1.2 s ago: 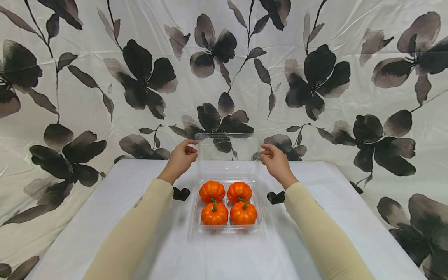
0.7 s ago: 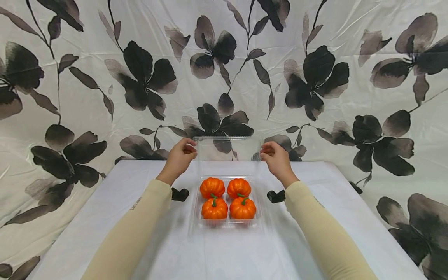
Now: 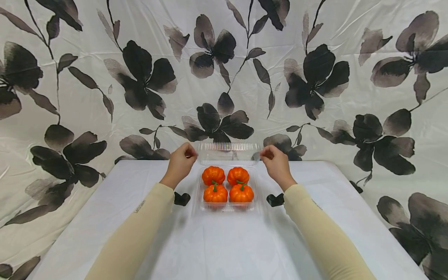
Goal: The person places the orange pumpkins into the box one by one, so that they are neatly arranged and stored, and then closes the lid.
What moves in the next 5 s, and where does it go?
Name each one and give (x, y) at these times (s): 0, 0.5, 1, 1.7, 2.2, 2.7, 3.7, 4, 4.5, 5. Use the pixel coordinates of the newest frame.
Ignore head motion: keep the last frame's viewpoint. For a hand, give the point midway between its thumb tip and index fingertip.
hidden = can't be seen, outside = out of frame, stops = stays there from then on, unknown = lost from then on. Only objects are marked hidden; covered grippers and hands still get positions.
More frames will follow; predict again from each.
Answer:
left hand: (190, 155) (190, 159) (189, 167) (187, 175) (188, 178) (189, 182) (191, 189) stops
right hand: (254, 155) (254, 160) (255, 167) (257, 174) (257, 179) (255, 184) (253, 187) stops

